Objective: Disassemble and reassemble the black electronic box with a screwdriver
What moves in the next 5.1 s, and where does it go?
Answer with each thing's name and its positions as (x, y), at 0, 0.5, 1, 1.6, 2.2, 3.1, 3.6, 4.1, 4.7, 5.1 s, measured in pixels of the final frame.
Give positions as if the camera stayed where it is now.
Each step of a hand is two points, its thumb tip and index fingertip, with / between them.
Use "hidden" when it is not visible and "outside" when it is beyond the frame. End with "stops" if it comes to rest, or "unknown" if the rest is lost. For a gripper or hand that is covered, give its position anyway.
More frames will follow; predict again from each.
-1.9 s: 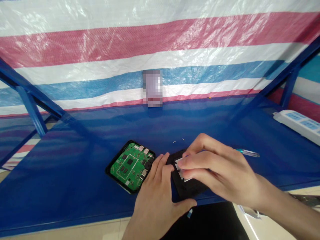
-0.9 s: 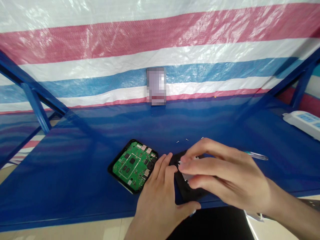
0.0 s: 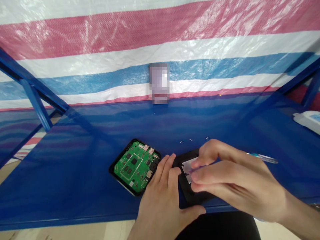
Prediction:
green circuit board: (136, 166) (136, 166) (136, 166) (136, 166) (136, 166) (181, 177) (203, 182) (222, 180) (216, 183) (215, 183)
black box shell: (134, 167) (134, 167) (134, 167) (134, 167) (134, 167) (181, 179) (203, 184) (223, 182) (217, 185) (216, 185)
black cover with metal plate and label: (194, 177) (195, 177) (196, 177) (196, 177) (202, 176) (247, 170) stops
screwdriver with red collar and clear handle: (193, 173) (194, 176) (195, 176) (198, 171) (246, 122) (254, 121) (250, 126) (238, 127) (230, 132) (237, 131)
right hand: (198, 184)/(191, 176) (202, 186)/(193, 175) (204, 181)/(191, 175) (196, 180)/(198, 170) (267, 108)/(270, 105) (278, 106)/(269, 105) (272, 109)/(262, 108) (251, 114)/(252, 114) (241, 124)/(239, 125) (238, 153)/(228, 144)

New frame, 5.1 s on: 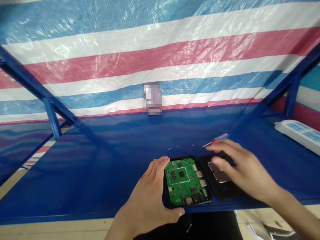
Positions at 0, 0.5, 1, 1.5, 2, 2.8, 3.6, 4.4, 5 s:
green circuit board: (186, 181) (184, 180) (185, 180) (185, 180) (182, 180) (182, 179) (185, 180) (183, 171) (188, 166)
black box shell: (186, 183) (185, 182) (185, 183) (185, 183) (183, 182) (182, 180) (186, 181) (183, 183) (194, 199)
left hand: (174, 207)/(169, 160) (172, 206)/(168, 159) (173, 208)/(169, 160) (174, 207)/(170, 159) (175, 216)/(169, 162) (176, 210)/(168, 159) (176, 209)/(170, 159) (175, 208)/(159, 150) (169, 181)/(176, 140)
right hand: (211, 158)/(207, 151) (209, 203)/(193, 173) (202, 179)/(197, 176) (205, 175)/(197, 174) (203, 181)/(195, 176) (195, 171)/(188, 155) (187, 160)/(185, 157) (186, 148)/(184, 148) (195, 143)/(193, 142)

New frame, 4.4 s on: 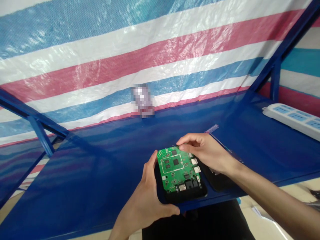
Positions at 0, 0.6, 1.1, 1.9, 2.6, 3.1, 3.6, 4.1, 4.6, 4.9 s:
green circuit board: (178, 170) (182, 165) (175, 159) (189, 178) (179, 186) (185, 169) (185, 175) (181, 179) (183, 176) (187, 180)
black box shell: (181, 181) (190, 197) stops
left hand: (176, 207)/(154, 152) (165, 182)/(165, 142) (162, 175)/(161, 138) (175, 197)/(164, 159) (198, 203)/(159, 149) (171, 187)/(160, 152) (174, 189)/(170, 151) (171, 194)/(162, 158) (176, 191)/(180, 163) (181, 189)/(191, 166)
right hand: (178, 147)/(177, 147) (185, 142)/(183, 140) (204, 163)/(191, 133) (207, 203)/(193, 137) (187, 221)/(174, 143) (191, 183)/(182, 138) (194, 192)/(177, 150) (200, 196)/(185, 149) (198, 190)/(187, 152) (199, 191)/(187, 156)

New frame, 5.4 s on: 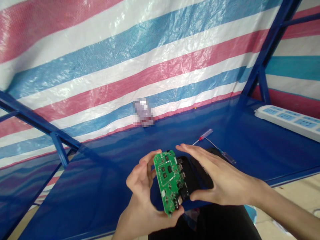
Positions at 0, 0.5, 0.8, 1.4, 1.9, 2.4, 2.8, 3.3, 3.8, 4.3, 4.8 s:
green circuit board: (170, 181) (169, 183) (170, 178) (177, 173) (177, 177) (178, 178) stops
black box shell: (189, 179) (185, 180) (183, 180) (180, 181) stops
left hand: (179, 203)/(146, 163) (175, 223)/(143, 156) (176, 209)/(144, 153) (174, 203)/(156, 157) (175, 201)/(160, 160) (182, 211)/(161, 160) (181, 211)/(164, 161) (182, 213)/(162, 162) (182, 212)/(163, 162) (179, 207)/(169, 173) (178, 202)/(170, 172)
right hand: (192, 196)/(179, 148) (191, 188)/(175, 149) (191, 179)/(177, 143) (198, 172)/(182, 148) (199, 178)/(181, 154) (199, 178)/(180, 154) (197, 179)/(179, 157) (197, 180)/(180, 157) (197, 181)/(181, 161) (196, 180)/(184, 170) (215, 183)/(199, 150)

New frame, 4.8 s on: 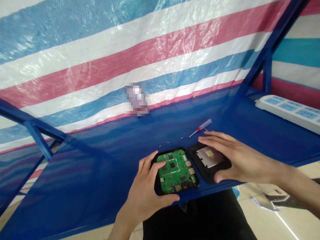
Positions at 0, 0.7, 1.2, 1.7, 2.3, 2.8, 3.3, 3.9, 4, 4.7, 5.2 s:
green circuit board: (176, 172) (176, 171) (165, 179) (165, 179) (165, 179) hidden hidden hidden hidden hidden hidden
black box shell: (176, 173) (177, 173) (168, 195) (168, 195) (168, 195) (168, 195) (172, 187) (171, 186) (171, 186) (172, 182) (173, 182)
black cover with metal plate and label: (211, 160) (210, 157) (180, 168) (153, 169) (164, 162) (169, 169) (174, 170) (172, 170) (173, 170) (173, 169) (174, 168)
left hand: (174, 194)/(166, 164) (177, 194)/(164, 161) (192, 201)/(165, 149) (187, 198)/(143, 145) (157, 181)/(138, 143) (159, 189)/(152, 151) (165, 195)/(158, 154) (171, 199)/(156, 151) (171, 196)/(156, 151) (167, 189)/(160, 152) (169, 191)/(165, 153)
right hand: (213, 175)/(198, 141) (215, 174)/(201, 133) (189, 201)/(173, 133) (160, 229)/(159, 135) (181, 196)/(166, 125) (192, 185)/(168, 141) (194, 189)/(174, 140) (193, 191)/(173, 140) (193, 192)/(173, 142) stops

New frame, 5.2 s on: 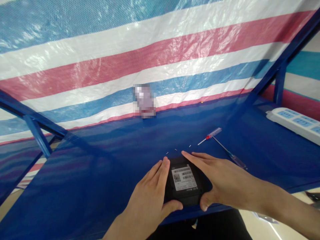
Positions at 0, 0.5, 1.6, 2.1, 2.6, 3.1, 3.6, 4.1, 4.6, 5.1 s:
black box shell: (186, 198) (188, 201) (193, 197) (189, 199) stops
screwdriver with red collar and clear handle: (210, 136) (210, 136) (210, 136) (210, 135) (226, 124) (206, 125) (201, 128) (202, 128) (205, 136) (202, 142)
small silver screw: (190, 146) (190, 146) (190, 146) (190, 146) (190, 146) (190, 146) (190, 146) (190, 145) (192, 156) (189, 162)
left hand: (176, 202)/(172, 161) (175, 201)/(173, 165) (164, 200)/(168, 166) (175, 216)/(169, 169) (177, 214)/(171, 167) (176, 216)/(170, 168) (176, 214)/(171, 168) (179, 213)/(172, 168) (180, 214)/(171, 167) (182, 216)/(172, 168)
right hand: (202, 208)/(182, 151) (202, 207)/(181, 151) (223, 134)/(214, 126) (220, 133)/(213, 129) (236, 111)/(226, 119) (209, 115)/(209, 115) (205, 117)/(205, 117) (206, 118)/(206, 117) (211, 122)/(212, 120) (208, 129)/(208, 127)

